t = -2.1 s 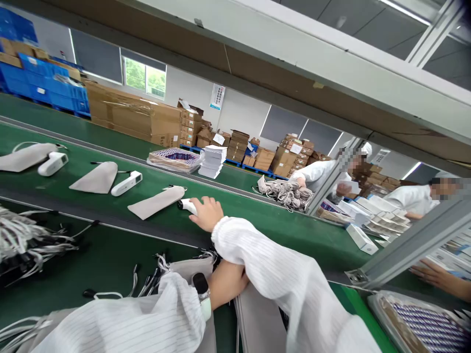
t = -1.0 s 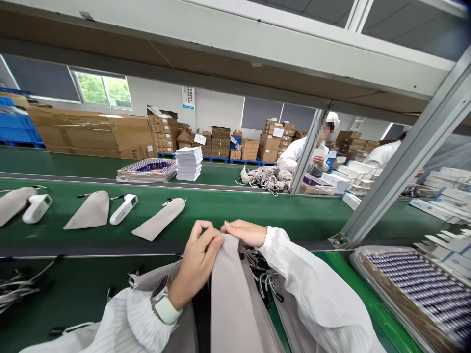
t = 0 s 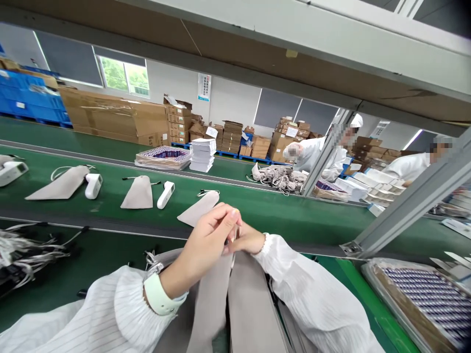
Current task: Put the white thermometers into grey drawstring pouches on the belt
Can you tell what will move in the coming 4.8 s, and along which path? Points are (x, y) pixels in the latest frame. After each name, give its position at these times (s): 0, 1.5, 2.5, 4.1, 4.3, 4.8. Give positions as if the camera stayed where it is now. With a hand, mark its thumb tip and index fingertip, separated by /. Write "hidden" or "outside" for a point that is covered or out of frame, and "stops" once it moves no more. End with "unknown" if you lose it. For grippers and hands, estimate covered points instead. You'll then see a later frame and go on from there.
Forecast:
white thermometer: (166, 194) (203, 199) (240, 200) hidden hidden hidden
white thermometer: (93, 185) (93, 185) (93, 185) (93, 185) (93, 185) (186, 201)
grey drawstring pouch: (210, 299) (323, 224) stops
grey drawstring pouch: (250, 304) (250, 304) (251, 290) (260, 213) (257, 217) (309, 224)
left hand: (234, 208)/(235, 226) (235, 251)/(236, 253) (238, 248)/(232, 253) (239, 254)/(238, 248) (238, 255)/(237, 250) (226, 250)/(229, 254)
right hand: (222, 260)/(219, 242) (210, 208)/(211, 194) (247, 183)/(252, 181) (262, 199)/(265, 196) (260, 212)/(265, 202) (204, 211)/(206, 196)

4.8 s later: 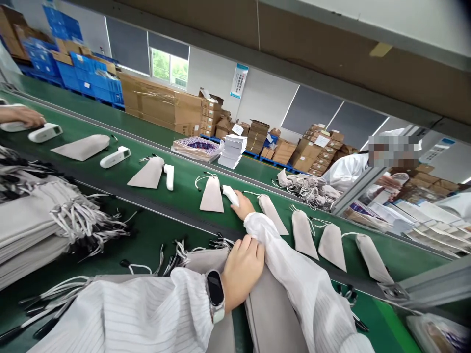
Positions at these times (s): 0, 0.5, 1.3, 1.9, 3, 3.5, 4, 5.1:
white thermometer: (231, 196) (284, 194) hidden hidden hidden hidden hidden hidden
white thermometer: (169, 176) (169, 176) (169, 176) (169, 176) (232, 199) (253, 193) (258, 215) hidden
grey drawstring pouch: (271, 314) (277, 296) (266, 291) (271, 262) (349, 242) stops
grey drawstring pouch: hidden hidden hidden (276, 317) (276, 317) (278, 311) (280, 323) (285, 299)
left hand: (256, 254)/(258, 258) (271, 239)/(267, 250) (265, 217)/(260, 227) (265, 195)/(264, 213) (253, 254)/(254, 255) (267, 273)/(267, 278) (272, 278)/(266, 278) (266, 217)/(265, 227)
right hand: (231, 206)/(235, 191) (275, 190)/(284, 175) (262, 203)/(263, 231) (275, 216)/(260, 214) (228, 211)/(233, 196) (249, 194)/(256, 180) (249, 213)/(255, 208) (273, 194)/(264, 209)

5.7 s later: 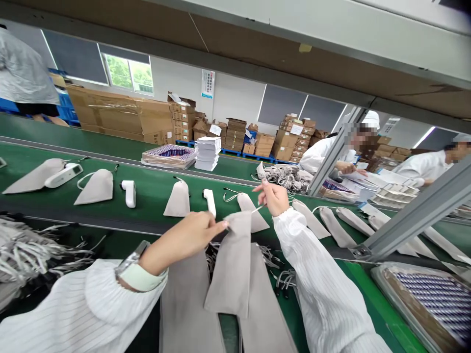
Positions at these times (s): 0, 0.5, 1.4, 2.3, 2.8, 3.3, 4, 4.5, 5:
white thermometer: (210, 201) (210, 201) (237, 206) hidden hidden hidden hidden hidden hidden
white thermometer: (129, 192) (129, 192) (129, 192) (129, 192) (129, 192) (187, 202) (223, 207) (235, 195) (237, 195)
grey drawstring pouch: (230, 265) (280, 250) (352, 228) (352, 228) (352, 228) (352, 228) (352, 228) (352, 228) hidden
grey drawstring pouch: (265, 309) (265, 309) (246, 298) (208, 270) (216, 283) (226, 267) (287, 223) stops
left hand: (232, 219)/(221, 232) (256, 241)/(262, 247) (238, 251)/(237, 252) (223, 207)/(219, 209) (227, 203)/(223, 207) (235, 219)/(237, 212) (237, 247)/(241, 242) (238, 241)/(238, 239) (236, 248)/(235, 246)

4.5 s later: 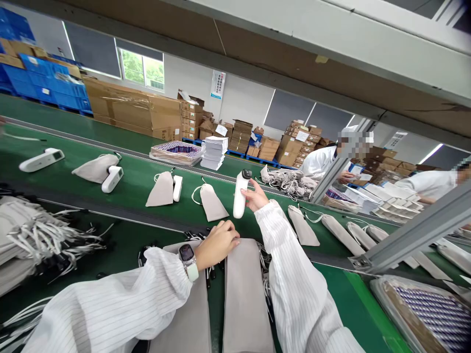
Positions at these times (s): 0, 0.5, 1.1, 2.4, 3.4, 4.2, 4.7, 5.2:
white thermometer: (177, 188) (177, 188) (177, 188) (177, 188) (257, 188) hidden hidden hidden
grey drawstring pouch: (246, 294) (249, 299) (255, 282) (284, 192) (342, 232) stops
grey drawstring pouch: hidden hidden hidden (249, 291) (247, 288) (228, 281) (224, 262) (261, 217)
left hand: (240, 239)/(240, 238) (238, 246)/(237, 244) (240, 222)/(233, 229) (239, 222)/(241, 215) (240, 244)/(238, 247) (235, 209)/(231, 215) (233, 192)/(238, 208) (248, 251)/(246, 248)
right hand: (239, 191)/(245, 179) (240, 188)/(247, 176) (243, 191)/(244, 183) (277, 199)/(285, 189) (252, 196)/(256, 180) (232, 204)/(234, 224) (239, 208)/(228, 213) (263, 206)/(266, 197)

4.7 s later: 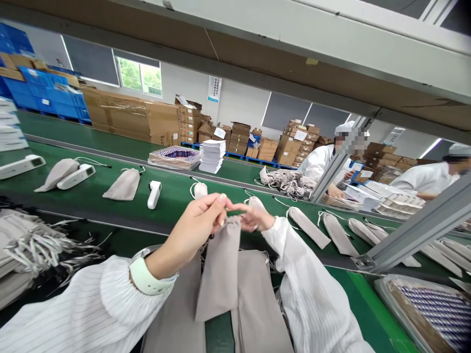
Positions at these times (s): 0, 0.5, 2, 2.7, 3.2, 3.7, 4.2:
white thermometer: (138, 191) (138, 191) (258, 206) hidden hidden hidden hidden
white thermometer: (154, 194) (154, 194) (154, 194) (154, 194) (154, 194) (154, 194) (239, 208)
grey drawstring pouch: (219, 270) (260, 221) (332, 236) stops
grey drawstring pouch: (258, 302) (258, 302) (243, 297) (188, 297) hidden (260, 216) (332, 237)
grey drawstring pouch: hidden hidden hidden hidden (256, 312) (256, 312) (249, 306)
left hand: (228, 198)/(234, 213) (247, 255)/(245, 253) (241, 242)/(237, 248) (229, 211)/(229, 216) (226, 196)/(230, 213) (254, 272)/(252, 270) (242, 266)/(243, 259)
right hand: (237, 213)/(226, 217) (262, 208)/(265, 199) (267, 180)/(273, 181) (232, 208)/(239, 237) (239, 222)/(226, 215) (261, 213)/(268, 205) (240, 218)/(244, 203)

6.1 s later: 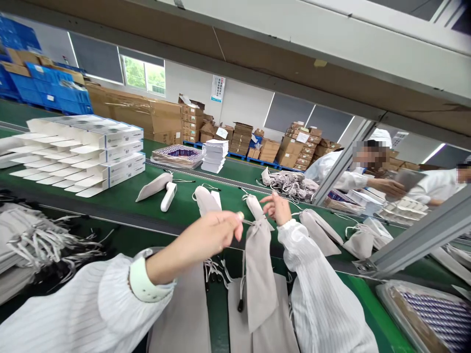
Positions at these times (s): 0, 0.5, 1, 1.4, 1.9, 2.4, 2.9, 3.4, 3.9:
white thermometer: (216, 200) (216, 200) (237, 207) (250, 199) (245, 201) hidden hidden hidden hidden
grey drawstring pouch: (259, 273) (297, 208) (310, 230) stops
grey drawstring pouch: hidden (268, 307) (253, 306) (249, 308) (255, 306) (266, 311) (248, 305) (232, 305) (205, 307)
left hand: (241, 214)/(236, 238) (263, 268)/(263, 269) (246, 280)/(252, 275) (253, 273)/(246, 278) (248, 267)/(245, 266) (248, 251)/(244, 255) (251, 239)/(245, 247) (249, 231)/(243, 237) (241, 228)/(234, 233)

